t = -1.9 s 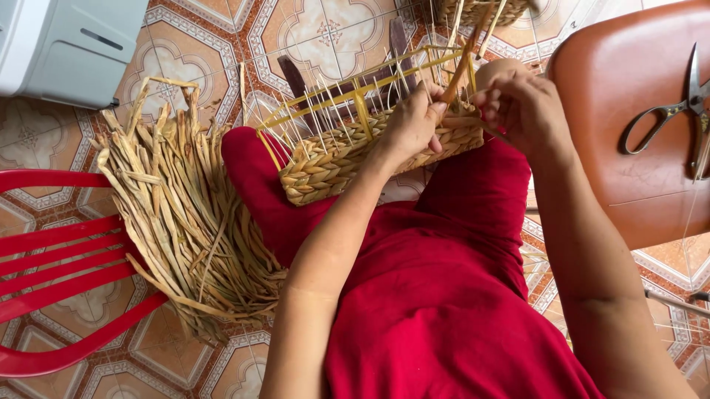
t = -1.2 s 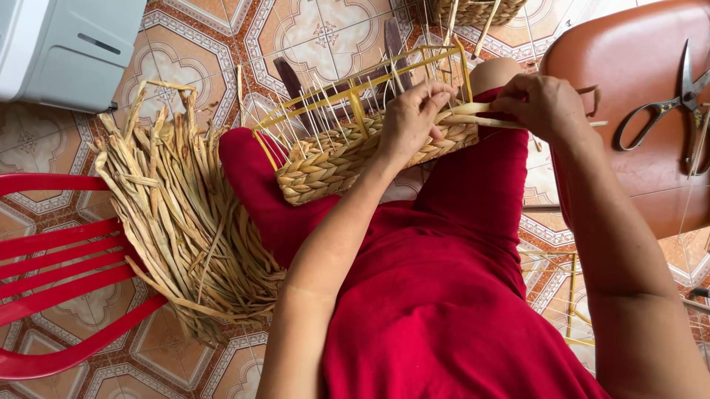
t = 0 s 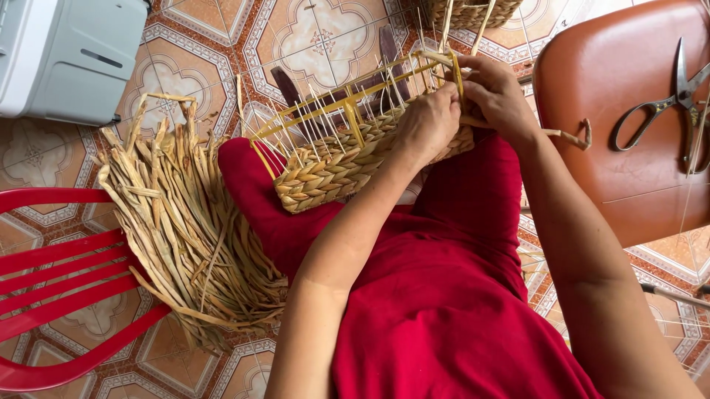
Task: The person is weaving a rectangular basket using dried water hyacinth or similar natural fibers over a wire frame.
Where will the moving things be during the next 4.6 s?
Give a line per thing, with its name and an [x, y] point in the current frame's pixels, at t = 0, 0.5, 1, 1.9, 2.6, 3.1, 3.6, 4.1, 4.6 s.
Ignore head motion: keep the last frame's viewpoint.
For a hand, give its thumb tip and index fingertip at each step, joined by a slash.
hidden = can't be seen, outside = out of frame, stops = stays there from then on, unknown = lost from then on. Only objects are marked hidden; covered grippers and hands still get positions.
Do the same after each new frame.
woven basket with yellow wire frame: [364, 139] [362, 138] [363, 132] [363, 133] [405, 70] [381, 161] [385, 163] [382, 172] [369, 173]
left hand: [456, 99]/[452, 107] [448, 93]/[453, 96] [445, 98]/[452, 88] [468, 94]/[462, 92] [338, 21]/[330, 46] [305, 196]/[306, 189] [329, 216]/[312, 199] [320, 213]/[320, 201] [330, 203]/[321, 196]
right hand: [468, 82]/[460, 59] [487, 79]/[480, 73] [540, 70]/[533, 66] [468, 89]/[473, 80] [520, 96]/[524, 60] [457, 172]/[456, 152] [463, 168]/[464, 139] [370, 194]/[352, 175] [338, 256]/[319, 246]

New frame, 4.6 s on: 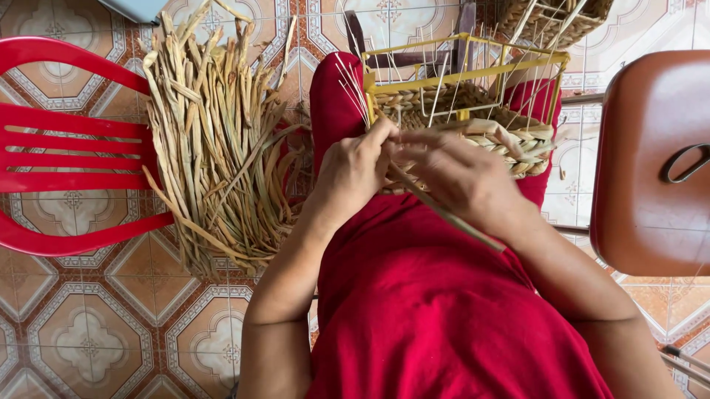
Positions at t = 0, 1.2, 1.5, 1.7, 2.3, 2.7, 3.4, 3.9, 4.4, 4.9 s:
left hand: [395, 149]/[389, 139] [399, 147]/[401, 142] [407, 144]/[408, 143] [411, 143]/[410, 147] [393, 131]/[383, 107] [420, 135]/[410, 110] [424, 143]/[423, 137] [425, 140]/[424, 135] [443, 144]/[446, 132] [430, 128]/[431, 124]
right hand: [403, 196]/[394, 178] [426, 147]/[426, 136] [426, 165]/[421, 155] [468, 143]/[468, 114] [491, 148]/[513, 137] [485, 179]/[479, 161] [445, 148]/[450, 140] [485, 138]/[472, 129] [490, 155]/[502, 120] [495, 161]/[513, 151]

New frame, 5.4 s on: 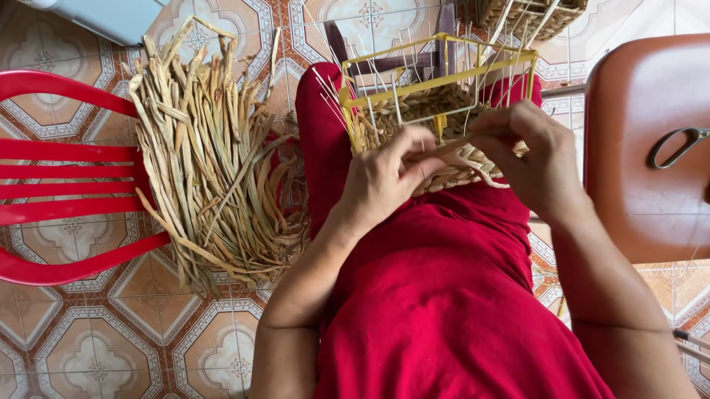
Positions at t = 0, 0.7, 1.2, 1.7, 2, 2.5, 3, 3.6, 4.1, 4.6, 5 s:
left hand: [437, 158]/[424, 138] [438, 141]/[431, 134] [433, 137]/[431, 133] [381, 124]/[379, 120] [406, 143]/[387, 134] [407, 136]/[393, 139] [395, 121]/[386, 129] [384, 135]/[361, 120] [374, 116]/[365, 123] [383, 215]/[351, 146] [374, 210]/[355, 153]
right hand: [472, 150]/[472, 136] [466, 130]/[458, 115] [480, 126]/[479, 120] [489, 144]/[494, 139] [485, 141]/[494, 138] [488, 134]/[497, 139] [487, 132]/[496, 136] [486, 132]/[496, 137] [489, 134]/[495, 135] [492, 135]/[497, 136] [495, 132]/[503, 136]

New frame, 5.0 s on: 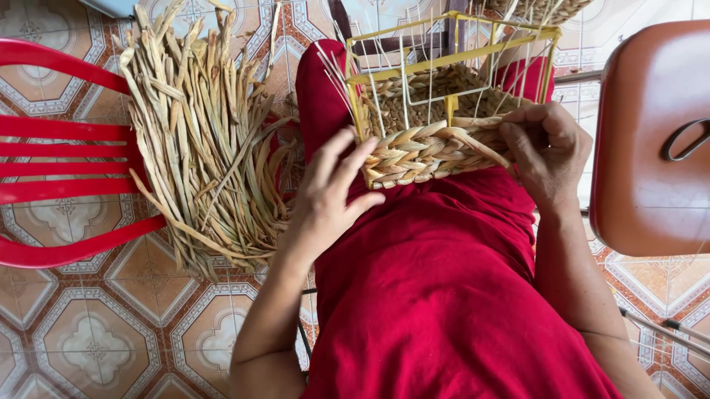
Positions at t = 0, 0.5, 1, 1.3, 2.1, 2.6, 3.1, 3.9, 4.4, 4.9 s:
long dried water hyacinth strand: hidden hidden hidden hidden [218, 122] [85, 63] [89, 76] [679, 235] [593, 138] [576, 135]
left hand: [383, 202]/[366, 142] [273, 198]/[240, 147] [240, 159]/[226, 142] [226, 106]/[218, 96] [238, 122]/[229, 123] outside outside [464, 159]/[477, 131] [439, 121]/[438, 117] [437, 121]/[435, 112]
right hand: [510, 122]/[518, 126] [503, 111]/[507, 117] [518, 114]/[522, 116] [514, 116]/[518, 122] [511, 125]/[517, 129] [506, 121]/[509, 123] [520, 115]/[526, 107] [627, 139]/[627, 123] [478, 131]/[480, 114] [453, 119]/[470, 114]

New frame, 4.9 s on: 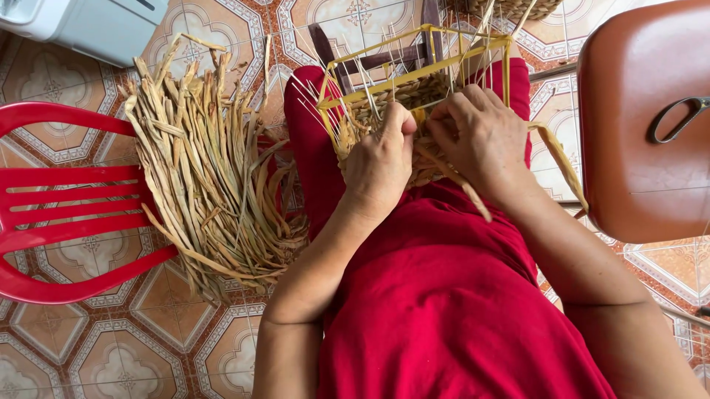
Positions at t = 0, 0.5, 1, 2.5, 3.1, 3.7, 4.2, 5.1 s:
long dried water hyacinth strand: [544, 133] [540, 145] [563, 165] [515, 178] [544, 196] [576, 83] [569, 126] [543, 128]
left hand: [412, 132]/[406, 125] [407, 129]/[402, 120] [410, 133]/[407, 132] [452, 131]/[465, 115] [459, 146]/[457, 120] [451, 142]/[449, 131] [447, 137]/[452, 122] [436, 130]/[429, 104]
right hand: [428, 128]/[443, 123] [432, 120]/[439, 115] [462, 133]/[452, 121] [503, 122]/[514, 109] [484, 140]/[479, 125] [512, 106]/[522, 79] [490, 117]/[487, 115] [523, 135]/[535, 112]

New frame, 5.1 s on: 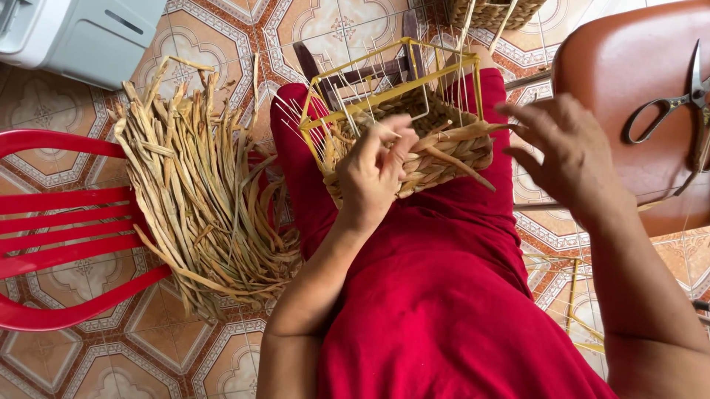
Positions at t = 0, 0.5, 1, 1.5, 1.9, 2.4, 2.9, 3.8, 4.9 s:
woven basket with yellow wire frame: [399, 126] [400, 127] [399, 127] [396, 126] [395, 125] [405, 133] [405, 133] [405, 133] [384, 133]
long dried water hyacinth strand: [521, 131] [521, 131] [604, 196] [587, 204] [548, 183] [521, 176] [521, 176] [521, 176] [573, 197]
dried water hyacinth strand: hidden hidden hidden hidden hidden hidden [177, 223] [187, 176] outside
left hand: [418, 138]/[410, 113] [426, 142]/[398, 136] [462, 137]/[453, 136] [452, 122]/[450, 125] [465, 123]/[472, 117] [311, 188]/[305, 173] [183, 221]/[179, 218] [154, 220]/[166, 217] [453, 148]/[453, 128]
right hand: [503, 138]/[513, 116] [480, 187]/[458, 180] [484, 113]/[474, 106] [469, 126]/[467, 123] [494, 121]/[501, 112] [489, 129]/[487, 121] [508, 119]/[508, 126] [495, 133]/[492, 126] [575, 137]/[574, 119]

